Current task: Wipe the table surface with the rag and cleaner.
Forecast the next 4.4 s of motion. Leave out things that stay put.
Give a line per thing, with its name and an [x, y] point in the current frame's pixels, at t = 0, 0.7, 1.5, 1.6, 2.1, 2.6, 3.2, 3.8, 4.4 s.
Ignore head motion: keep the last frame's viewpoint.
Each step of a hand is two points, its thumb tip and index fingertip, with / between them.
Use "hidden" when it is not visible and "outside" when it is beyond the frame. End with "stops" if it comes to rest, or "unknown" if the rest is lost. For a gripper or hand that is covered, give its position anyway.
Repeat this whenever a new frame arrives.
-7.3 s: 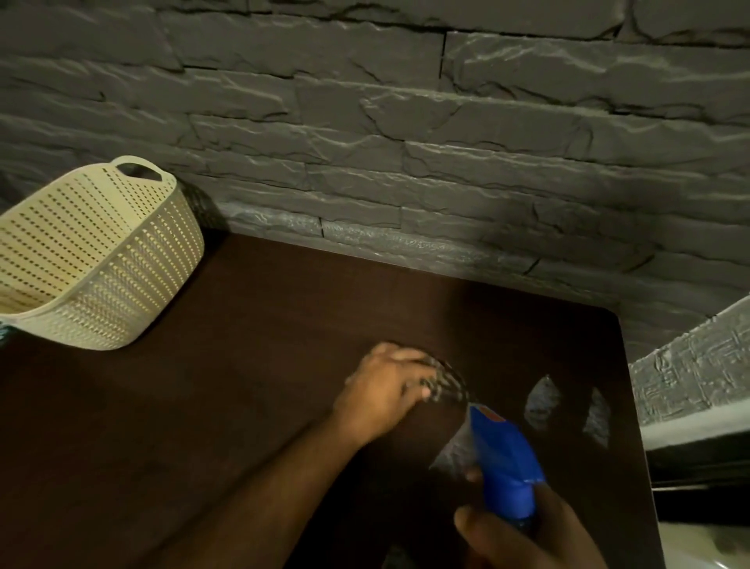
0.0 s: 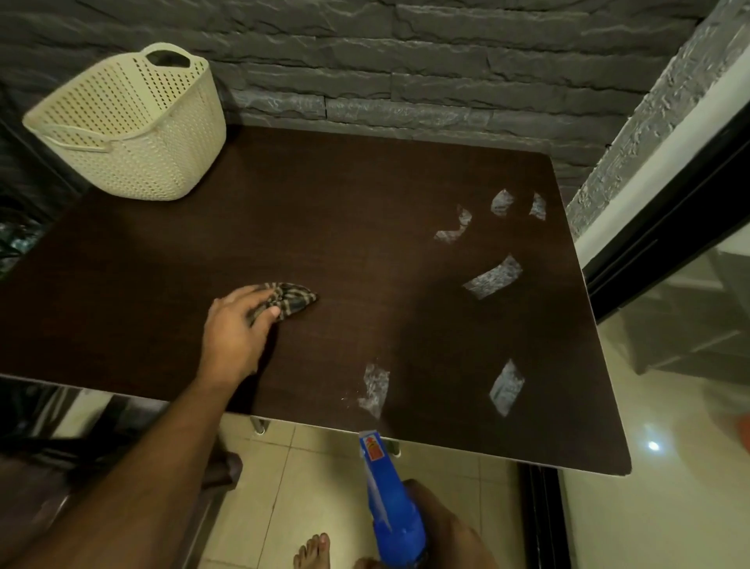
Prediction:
dark plaid rag: [285, 300] [315, 304] [412, 368] [393, 315] [396, 277] [379, 198] [412, 161] [484, 158] [526, 172]
clear spray bottle with blue nozzle: [397, 522] [457, 530] [493, 496] [511, 484] [499, 373] [438, 187] [499, 188] [558, 182] [587, 177]
left hand: [269, 305]/[264, 287] [316, 327]/[316, 311] [386, 357]/[394, 338] [377, 319]/[380, 302] [388, 295]/[393, 278] [365, 206]/[367, 195] [400, 163]/[398, 155] [471, 155]/[472, 147] [513, 170]/[521, 166]
right hand: outside/[326, 492] [397, 534]/[426, 483] [437, 522]/[446, 456] [440, 494]/[466, 447] [452, 319]/[457, 309] [407, 151]/[418, 159] [478, 138]/[486, 133] [531, 142]/[533, 145] [556, 144]/[558, 143]

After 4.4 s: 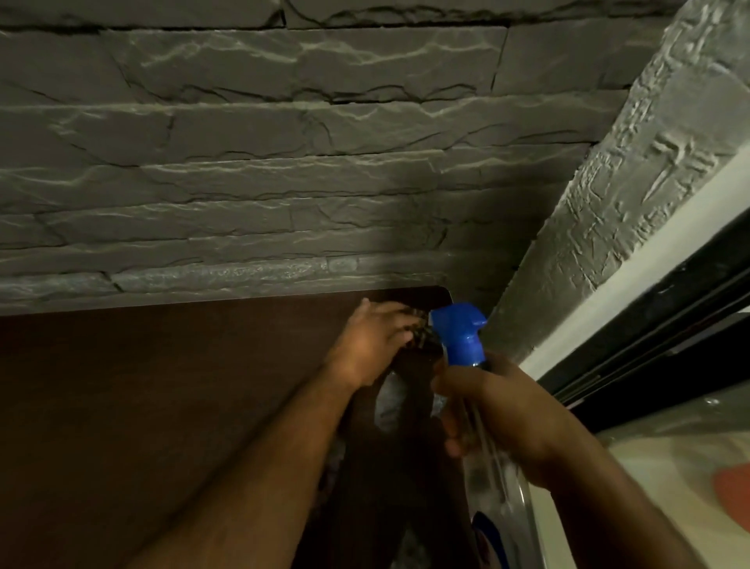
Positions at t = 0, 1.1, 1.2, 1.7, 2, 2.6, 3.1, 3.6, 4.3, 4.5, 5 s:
dark plaid rag: [420, 328] [399, 320] [376, 324] [319, 347] [337, 359] [459, 388] [421, 339] [443, 401] [250, 375] [199, 375] [238, 404]
clear spray bottle with blue nozzle: [490, 458] outside outside outside outside outside outside outside outside outside outside
left hand: [402, 330]/[412, 318] [382, 321]/[384, 306] [360, 325]/[359, 310] [307, 350]/[305, 333] [321, 360]/[320, 342] [436, 383]/[447, 361] [408, 349]/[407, 329] [416, 398]/[426, 375] [219, 396]/[220, 374] [177, 392]/[176, 372] [219, 427]/[220, 408]
right hand: [432, 385]/[437, 368] [447, 517]/[451, 491] [445, 538]/[451, 504] outside outside outside/[455, 547] outside/[484, 527] outside/[475, 540] outside outside outside

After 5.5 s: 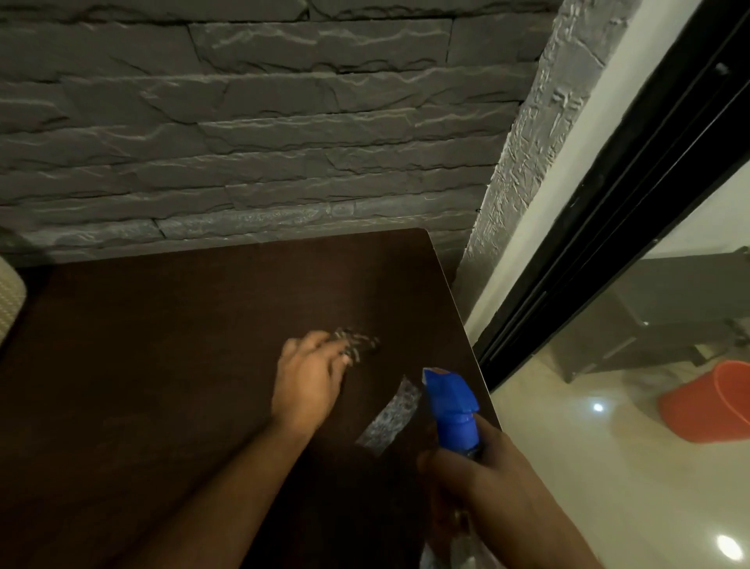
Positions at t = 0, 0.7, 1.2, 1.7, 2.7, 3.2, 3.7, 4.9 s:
dark plaid rag: [355, 344] [475, 352] [346, 329] [269, 375] [367, 357] [397, 342] [420, 355] [428, 509]
clear spray bottle with blue nozzle: [458, 446] [532, 442] [520, 499] outside outside outside outside outside
left hand: [341, 363]/[344, 349] [456, 347]/[468, 333] [325, 342]/[323, 327] [254, 387]/[248, 369] [347, 365]/[341, 346] [399, 357]/[394, 338] [410, 365]/[405, 348] [404, 526]/[410, 498]
right hand: [411, 469]/[419, 435] [498, 466]/[488, 429] [489, 550]/[471, 495] outside outside outside outside/[531, 549] outside

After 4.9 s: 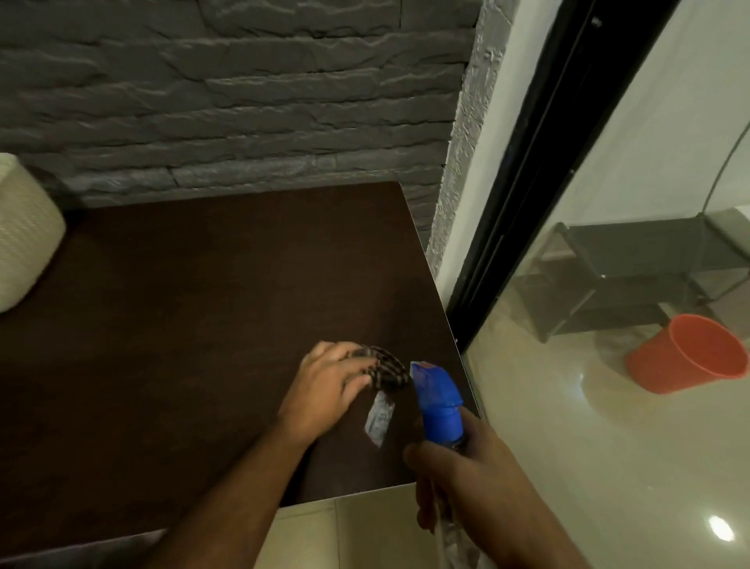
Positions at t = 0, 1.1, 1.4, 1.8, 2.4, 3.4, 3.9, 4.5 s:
dark plaid rag: [383, 367] [294, 362] [298, 362] [401, 408] [368, 354] [455, 472] [317, 405] [253, 423]
clear spray bottle with blue nozzle: [445, 443] [419, 564] [513, 521] [534, 516] [573, 507] [544, 524] [404, 525] [455, 349]
left hand: [363, 378]/[370, 361] [281, 374]/[270, 359] [285, 376]/[275, 362] [380, 418]/[392, 402] [353, 371]/[351, 353] [435, 476]/[449, 463] [328, 442]/[327, 424] [228, 421]/[236, 402]
right hand: [403, 451]/[409, 430] outside/[395, 560] [471, 546]/[480, 516] [486, 530]/[493, 496] [513, 406]/[523, 387] [484, 443]/[489, 424] [345, 450]/[353, 430] [388, 357]/[403, 323]

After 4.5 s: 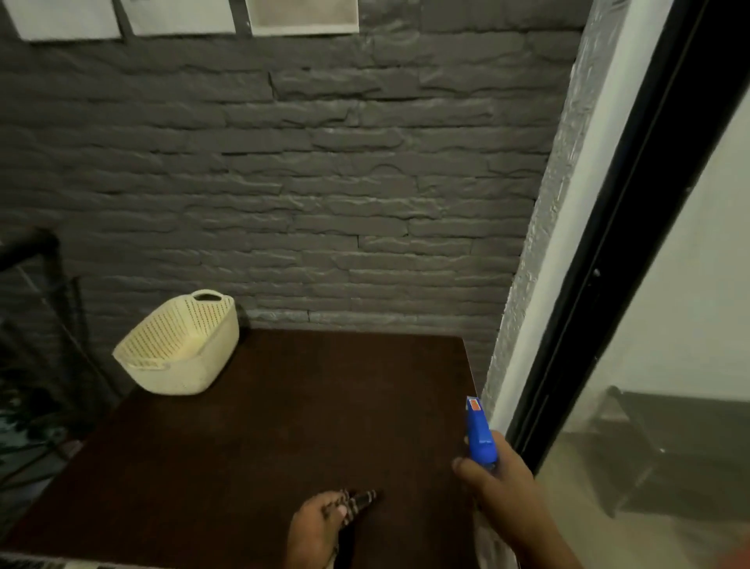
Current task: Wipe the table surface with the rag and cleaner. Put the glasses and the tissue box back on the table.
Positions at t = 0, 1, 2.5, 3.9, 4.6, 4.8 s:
dark plaid rag: [354, 504] [166, 324] [177, 359] hidden hidden hidden
clear spray bottle with blue nozzle: [485, 469] [269, 337] [199, 309] hidden hidden hidden
left hand: [340, 498]/[345, 487] [181, 330]/[189, 331] [181, 358]/[191, 354] outside outside outside
right hand: [453, 467]/[461, 451] [238, 312]/[251, 303] [186, 295]/[191, 289] outside outside outside

